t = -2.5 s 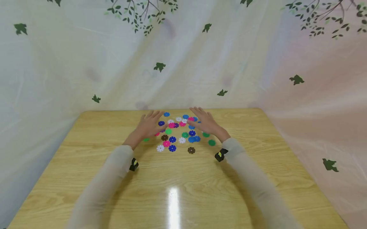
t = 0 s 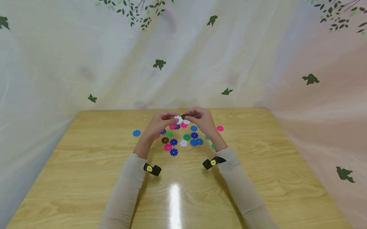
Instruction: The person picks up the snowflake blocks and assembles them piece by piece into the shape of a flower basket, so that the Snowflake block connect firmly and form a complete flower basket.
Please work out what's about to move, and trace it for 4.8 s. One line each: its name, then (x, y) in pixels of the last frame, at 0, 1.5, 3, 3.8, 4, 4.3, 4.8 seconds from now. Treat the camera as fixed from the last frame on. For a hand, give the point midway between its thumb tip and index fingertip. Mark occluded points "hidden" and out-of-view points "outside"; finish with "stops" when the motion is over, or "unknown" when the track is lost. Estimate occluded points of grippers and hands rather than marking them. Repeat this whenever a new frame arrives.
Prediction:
brown snowflake block: (184, 117) (182, 121) (172, 115) (180, 117) stops
white snowflake block: (183, 143) (183, 143) (183, 132) (183, 121) stops
right hand: (186, 115) (183, 120) (184, 131) (186, 118) stops

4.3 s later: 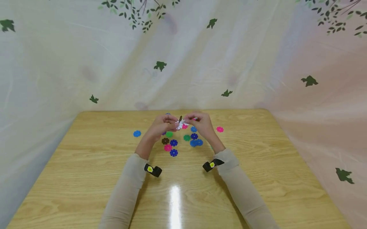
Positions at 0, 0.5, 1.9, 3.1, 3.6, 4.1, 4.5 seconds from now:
brown snowflake block: (181, 119) (181, 119) (166, 118) hidden hidden (173, 123) (173, 121)
white snowflake block: (183, 122) (184, 123) (173, 117) (172, 118) (176, 118) stops
light blue snowflake block: (193, 143) (193, 143) (193, 143) (185, 117) (183, 119) stops
right hand: (185, 119) (184, 121) (192, 137) (186, 117) (185, 117) stops

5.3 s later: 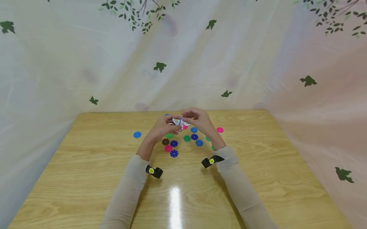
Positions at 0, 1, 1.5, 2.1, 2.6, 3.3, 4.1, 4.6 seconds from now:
white snowflake block: (178, 122) (170, 117) (171, 117) (176, 120) (178, 121) (180, 123) stops
brown snowflake block: (171, 123) (162, 117) (163, 117) hidden hidden hidden hidden hidden
white snowflake block: (175, 121) (163, 115) (164, 115) (170, 118) (172, 119) (173, 120) stops
light blue snowflake block: (180, 123) (167, 115) (168, 114) (173, 117) (176, 118) stops
light blue snowflake block: (199, 143) (199, 143) (198, 142) (188, 119) (185, 116) (182, 118) stops
left hand: (182, 123) (171, 113) (173, 114) (178, 117) (180, 118) (182, 120) stops
right hand: (183, 117) (200, 143) (199, 141) (189, 117) (185, 113) (183, 116) stops

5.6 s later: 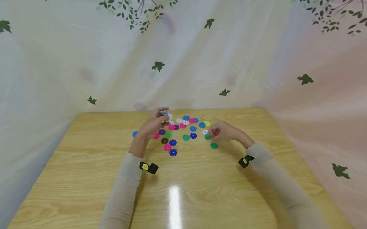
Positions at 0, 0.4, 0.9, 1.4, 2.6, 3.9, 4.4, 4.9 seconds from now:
white snowflake block: (169, 117) (170, 118) (167, 118) (167, 119) (170, 119) (175, 118) stops
green snowflake block: (214, 146) (214, 146) (211, 146) (209, 148) (192, 134) (177, 114) stops
left hand: (169, 113) (170, 115) (168, 115) (168, 115) (172, 116) (175, 114) stops
right hand: (210, 139) (214, 145) (212, 146) (211, 149) (192, 135) (178, 113) stops

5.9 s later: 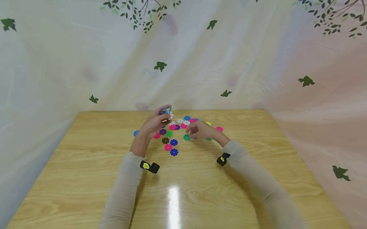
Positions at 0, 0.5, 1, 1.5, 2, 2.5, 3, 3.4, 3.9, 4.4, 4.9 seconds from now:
white snowflake block: (171, 115) (171, 116) (172, 116) (175, 117) (177, 118) (178, 119) (180, 119) (180, 118) (177, 117) stops
brown snowflake block: (166, 122) (166, 122) (168, 122) (172, 124) (173, 124) hidden hidden hidden hidden hidden hidden
light blue snowflake block: (162, 113) (162, 112) (163, 112) (166, 114) (167, 115) (167, 115) (169, 115) (169, 115) hidden hidden hidden
green snowflake block: (186, 137) (186, 137) (184, 134) (182, 113) (179, 113) (179, 114) (180, 113) (180, 113) (175, 113) stops
left hand: (171, 110) (172, 111) (172, 111) (175, 113) (176, 114) (177, 114) (179, 115) (179, 115) (176, 114) stops
right hand: (189, 135) (187, 138) (184, 135) (183, 112) (181, 112) (180, 112) (180, 112) (183, 110) (191, 122) (195, 134) (195, 138)

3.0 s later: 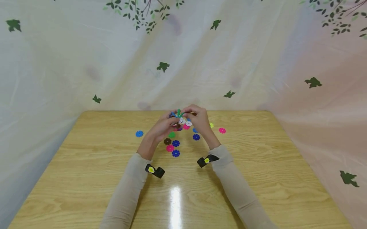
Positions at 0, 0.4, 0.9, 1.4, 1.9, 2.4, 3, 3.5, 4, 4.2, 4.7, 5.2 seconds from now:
white snowflake block: hidden hidden (173, 123) (173, 124) (172, 125) (173, 124) (173, 126) (174, 125) (176, 126) (177, 126) (181, 127) (182, 127)
dark blue snowflake block: (196, 137) (196, 137) (196, 137) (196, 137) (197, 138) (197, 139) (187, 116) (183, 115) (182, 116) (182, 116) (186, 116) (186, 117)
right hand: (183, 113) (185, 111) (193, 123) (197, 136) (197, 139) (198, 138) (189, 114) (185, 113) stops

